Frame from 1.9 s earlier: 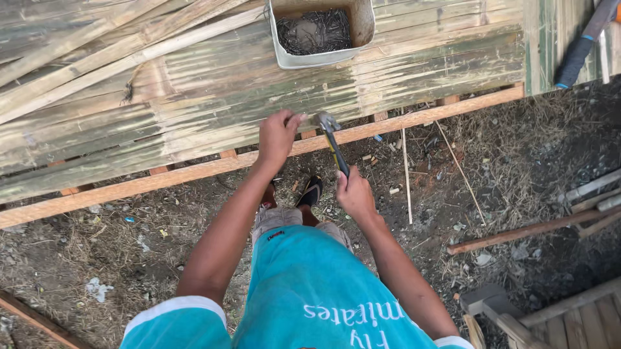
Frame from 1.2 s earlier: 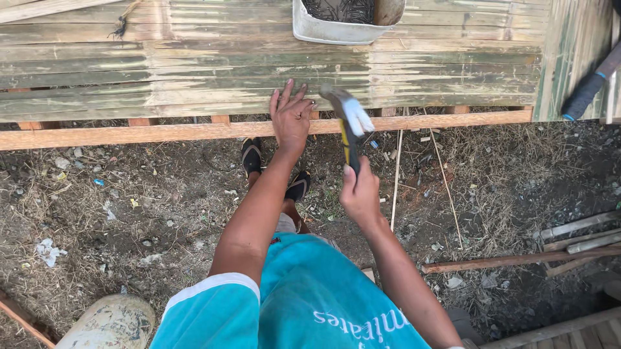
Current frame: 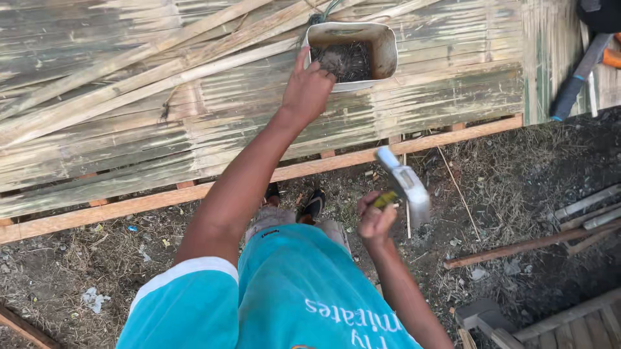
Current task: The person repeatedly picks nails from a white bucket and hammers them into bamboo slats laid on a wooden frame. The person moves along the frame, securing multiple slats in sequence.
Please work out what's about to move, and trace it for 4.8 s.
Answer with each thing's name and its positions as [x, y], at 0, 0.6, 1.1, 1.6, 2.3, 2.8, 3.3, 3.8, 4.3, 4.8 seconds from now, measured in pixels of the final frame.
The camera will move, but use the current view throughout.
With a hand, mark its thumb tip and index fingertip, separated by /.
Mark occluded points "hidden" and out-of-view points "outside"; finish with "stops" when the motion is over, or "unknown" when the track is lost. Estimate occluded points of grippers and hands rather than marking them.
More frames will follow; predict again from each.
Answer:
claw hammer with yellow and black handle: [396, 191] [333, 148] [318, 142] [328, 154] [326, 148] [315, 165] [309, 147] [339, 136] [316, 160] [323, 165]
white plastic bucket of nails: [350, 56] [224, 89] [233, 86] stops
left hand: [321, 85]/[331, 76] [225, 116]/[222, 107] [272, 95]/[274, 93] [279, 82]/[286, 80] [282, 126]/[282, 120] [290, 136]/[291, 131] [290, 136]/[291, 133] [284, 142]/[283, 125] [263, 123]/[269, 114] [261, 78]/[265, 77]
right hand: [376, 204]/[371, 196] [340, 169]/[347, 176] [318, 164]/[325, 175] [324, 175]/[330, 188] [326, 179]/[327, 190] [317, 188]/[323, 200] [314, 177]/[319, 191] [332, 173]/[330, 185] [316, 185]/[321, 191] [320, 186]/[323, 195]

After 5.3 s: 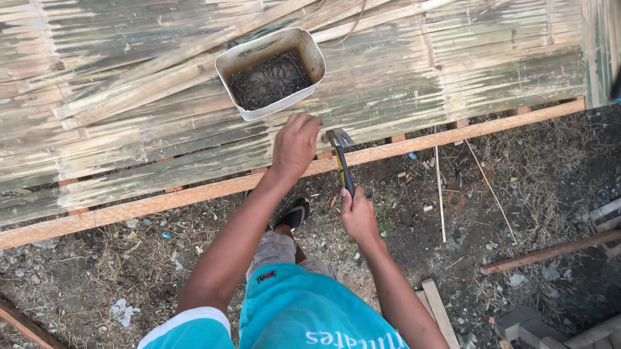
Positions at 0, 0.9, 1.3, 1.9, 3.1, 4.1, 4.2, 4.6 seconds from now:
claw hammer with yellow and black handle: [343, 163] [403, 172] [430, 177] [344, 162] [431, 189] [369, 171] [370, 171] [334, 164]
left hand: [316, 124]/[320, 119] [307, 132]/[313, 123] [281, 81]/[281, 68] [290, 63]/[278, 64] [304, 146]/[321, 124] [275, 79]/[278, 75] [278, 80]/[281, 79] [296, 71]/[295, 65]
right hand: [343, 185]/[348, 192] [367, 204]/[361, 197] [385, 204]/[373, 201] [344, 185]/[349, 193] [382, 207]/[377, 201] [365, 196]/[363, 208] [365, 197]/[360, 211] [330, 190]/[336, 199]

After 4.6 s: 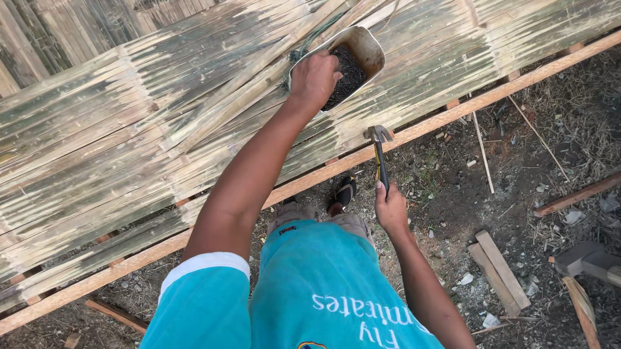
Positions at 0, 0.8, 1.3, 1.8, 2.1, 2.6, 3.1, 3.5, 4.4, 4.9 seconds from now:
claw hammer with yellow and black handle: [379, 158] [291, 181] [280, 188] [289, 180] [277, 186] [283, 178] [298, 179] [272, 176] [290, 172] [331, 161]
long green bamboo slat: hidden [206, 199] [206, 199] [206, 199] [218, 183] [232, 182] [244, 170] [240, 170] [243, 164] [294, 142]
left hand: [338, 79]/[336, 73] [252, 167]/[250, 160] [260, 169]/[261, 163] [260, 170]/[258, 167] [182, 186]/[185, 187] [198, 210]/[186, 200] [189, 193]/[179, 192] [189, 198]/[177, 198] [175, 185]/[171, 187] [327, 81]/[332, 80]
right hand: [381, 182]/[385, 190] [300, 202]/[312, 204] [289, 205]/[298, 206] [296, 202]/[310, 209] [293, 208]/[308, 212] [292, 204]/[304, 213] [296, 205]/[305, 218] [275, 196]/[284, 203] [285, 194]/[290, 202] [327, 186]/[325, 198]

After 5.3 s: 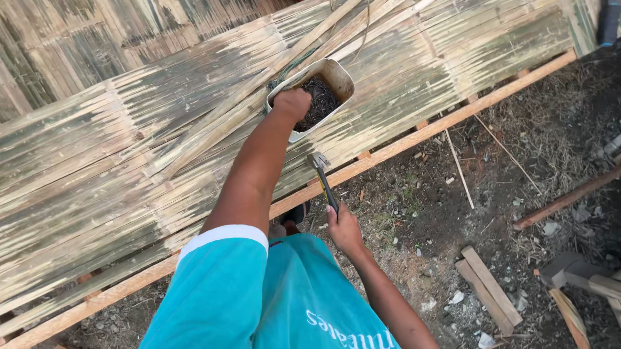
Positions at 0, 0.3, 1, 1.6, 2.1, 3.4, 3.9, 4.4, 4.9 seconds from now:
claw hammer with yellow and black handle: [324, 181] [323, 181] [322, 188] [331, 188] [344, 197] [382, 229] [330, 186] [286, 208] [284, 217]
small metal nail: hidden hidden [287, 172] [301, 165] [305, 166] hidden hidden hidden hidden
left hand: [300, 115]/[301, 108] [303, 112]/[295, 110] [287, 176]/[283, 166] [299, 168]/[298, 165] [306, 168]/[302, 165] [300, 119]/[304, 113] [308, 93]/[302, 95] [225, 205]/[221, 199] [229, 187]/[226, 177]
right hand: [328, 208]/[335, 214] [333, 204]/[341, 215] [329, 210]/[336, 216] [335, 209]/[341, 215] [350, 218]/[351, 219] [360, 237]/[353, 229] [339, 208]/[345, 208] [298, 231]/[309, 231] [290, 247]/[299, 245]

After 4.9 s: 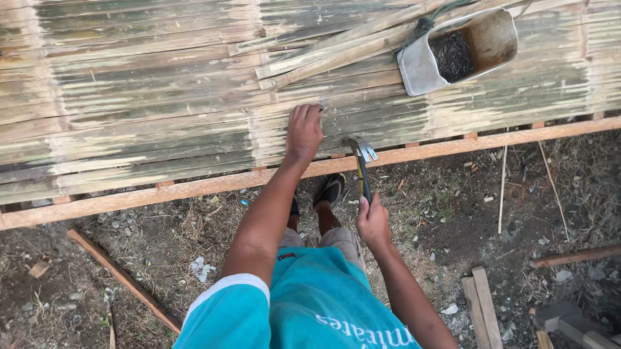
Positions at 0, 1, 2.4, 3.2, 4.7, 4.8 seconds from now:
claw hammer with yellow and black handle: [362, 170] [356, 173] [362, 164] [353, 166] [412, 144] [417, 147]
long green bamboo slat: [335, 149] [323, 153] [322, 154] [322, 154] hidden hidden
small metal nail: hidden hidden hidden hidden [430, 61] [411, 86]
left hand: [315, 120]/[317, 109] [298, 152]/[295, 147] [257, 161]/[259, 115] [250, 161]/[260, 120] [428, 64]/[422, 58] [408, 89]/[407, 83]
right hand: [361, 200]/[365, 202] [359, 200]/[362, 210] [363, 187]/[365, 200] [359, 191]/[364, 189] [423, 171]/[422, 181] [427, 173]/[425, 181]

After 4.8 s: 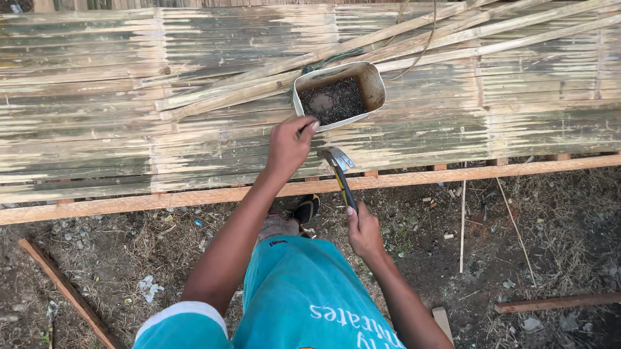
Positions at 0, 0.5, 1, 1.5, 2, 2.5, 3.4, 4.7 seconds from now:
claw hammer with yellow and black handle: [342, 179] [353, 178] [403, 200] [367, 215] [337, 176] [330, 189] [345, 210] [337, 195]
small metal nail: [318, 123] [313, 160] hidden hidden hidden hidden hidden hidden
left hand: [315, 127]/[315, 120] [310, 164]/[312, 160] [306, 160]/[310, 154] [329, 98]/[332, 96] [337, 90]/[337, 85] [292, 167]/[289, 153] [306, 176]/[307, 172] [333, 97]/[338, 92]
right hand: [349, 206]/[353, 212] [360, 215]/[361, 223] [376, 237]/[367, 228] [350, 219]/[352, 213] [345, 205]/[349, 208] [341, 210]/[347, 217] [336, 240]/[337, 241] [341, 222]/[346, 225]

